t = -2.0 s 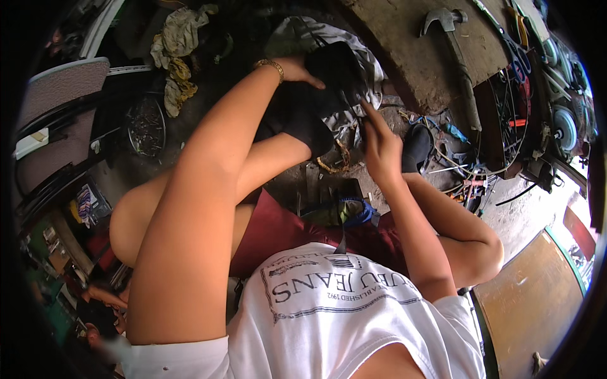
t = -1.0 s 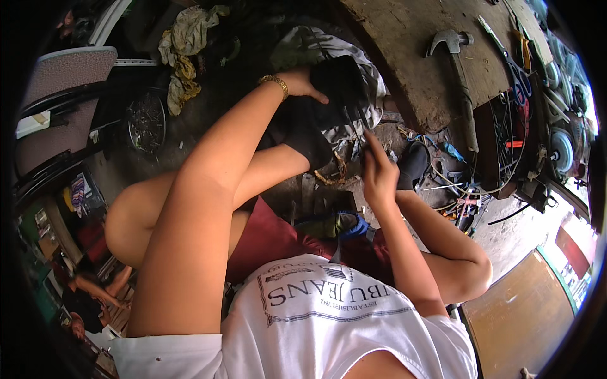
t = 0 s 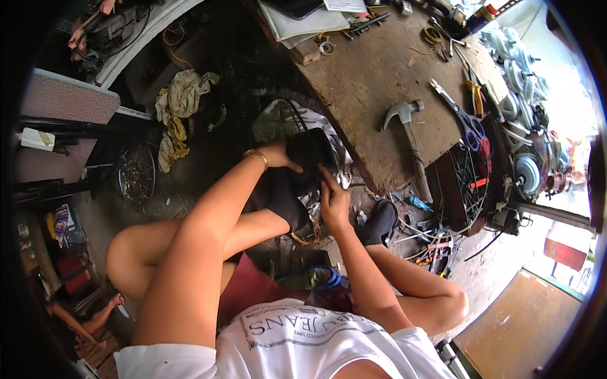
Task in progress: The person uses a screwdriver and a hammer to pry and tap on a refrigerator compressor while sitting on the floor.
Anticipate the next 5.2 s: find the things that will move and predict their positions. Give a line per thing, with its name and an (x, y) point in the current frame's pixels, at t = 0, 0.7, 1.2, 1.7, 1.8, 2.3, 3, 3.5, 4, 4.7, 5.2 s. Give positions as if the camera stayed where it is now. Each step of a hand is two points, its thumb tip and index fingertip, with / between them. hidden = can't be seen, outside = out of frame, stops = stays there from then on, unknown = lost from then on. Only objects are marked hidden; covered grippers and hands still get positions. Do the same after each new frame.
black refrigerator compressor: (309, 156) (305, 164) (306, 161) (309, 160) (309, 159) (306, 162) (309, 159) (307, 165) (295, 176) (301, 165) (305, 159)
hacksaw: (303, 131) (322, 182) (325, 180) (304, 138) (302, 130) (299, 138) (302, 137) (306, 134) (322, 144) (321, 149) (330, 155)
left hand: (297, 177)/(296, 146) (293, 181)/(285, 143) (296, 178)/(290, 146) (298, 177)/(290, 141) (298, 178)/(292, 142) (295, 178)/(288, 143) (296, 177)/(290, 142) (298, 174)/(281, 143) (269, 168)/(248, 140) (296, 193)/(289, 187) (293, 186)/(285, 188)
right hand: (326, 185)/(325, 170) (331, 216)/(328, 199) (334, 211)/(333, 194) (327, 193)/(324, 177) (321, 181)/(320, 165) (326, 199)/(324, 183) (325, 193)/(323, 177) (316, 180)/(321, 158) (320, 184)/(339, 161) (311, 197)/(324, 173) (320, 205)/(335, 180)

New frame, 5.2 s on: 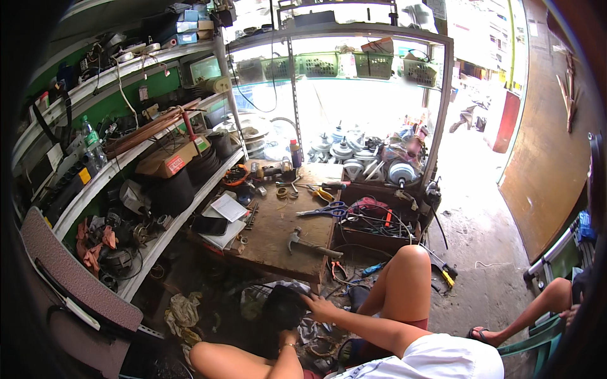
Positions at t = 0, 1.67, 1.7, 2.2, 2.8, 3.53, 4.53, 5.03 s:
black refrigerator compressor: (283, 309) (286, 305) (284, 307) (263, 310) (282, 307) (279, 307) (276, 309) (281, 311)
hacksaw: (287, 289) (295, 299) stops

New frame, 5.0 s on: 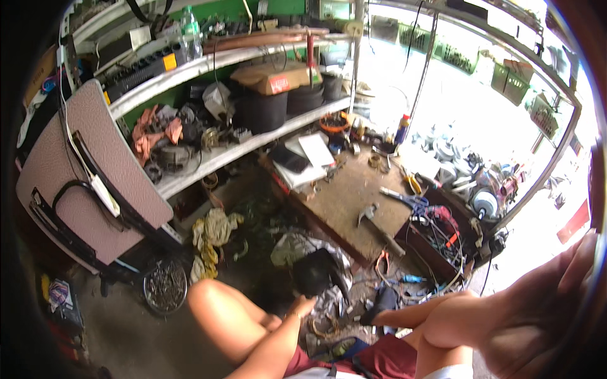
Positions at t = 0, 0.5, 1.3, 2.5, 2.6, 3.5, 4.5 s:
black refrigerator compressor: (314, 273) (315, 272) (315, 270) (298, 288) stops
hacksaw: (335, 271) (335, 271) (323, 257) (331, 264) (327, 269) (323, 285) (321, 282)
left hand: (318, 296)/(310, 305) (319, 297)/(308, 300) (317, 295)/(317, 296) (288, 308)/(291, 307) (284, 312)/(285, 309) (283, 231)/(274, 234) (241, 234)/(236, 236)

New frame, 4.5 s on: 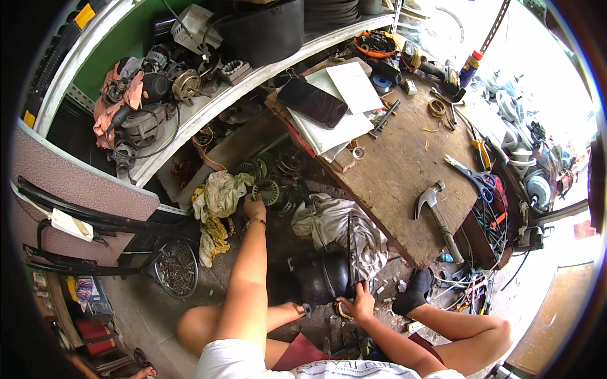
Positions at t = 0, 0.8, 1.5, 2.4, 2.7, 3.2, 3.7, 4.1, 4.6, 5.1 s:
round slotted motor cover: (267, 192) (255, 199) (298, 239) (298, 239) (298, 239) (298, 239) (298, 239) (300, 243) (235, 166) (240, 171)
small gray round motor part: hidden hidden hidden (265, 195) (236, 182) (237, 183) hidden hidden hidden hidden
round metal motor housing: hidden hidden hidden (288, 208) (288, 208) (286, 215) (239, 173) stops
left hand: (259, 193)/(253, 195) (245, 203)/(244, 205) (277, 206)/(282, 208) (274, 194)/(272, 195) (247, 181)/(229, 191) (280, 224)/(272, 220) (238, 188)/(226, 189) (293, 238)/(290, 228) (253, 182)/(245, 178) (294, 210)/(285, 208)

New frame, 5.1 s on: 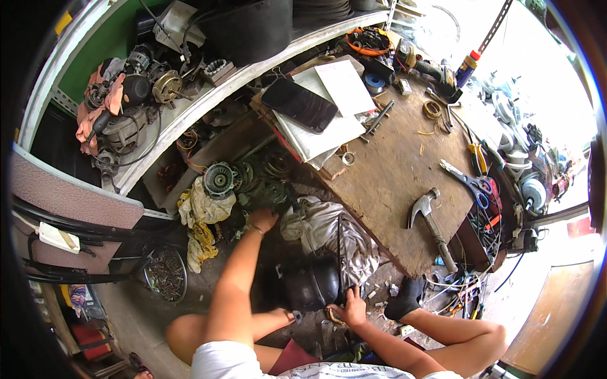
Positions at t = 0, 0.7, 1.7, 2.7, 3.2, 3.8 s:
black refrigerator compressor: (312, 285) (312, 285) (317, 266) (307, 264) (308, 262) (310, 259)
hacksaw: (341, 256) (342, 254) (342, 239) (328, 291) (313, 278) (296, 268)
small greenish motor part with shaft: (275, 193) (256, 182) stops
left hand: (277, 214)/(269, 212) (259, 241)/(262, 245) (298, 265)/(303, 272) (311, 279)/(279, 258) (318, 280)/(283, 248) (314, 282)/(283, 252)
right hand: (328, 307)/(347, 296) (326, 301)/(346, 283) (333, 276)/(339, 261) (352, 314)/(356, 307) (346, 309)/(337, 296) (326, 302)/(319, 286)

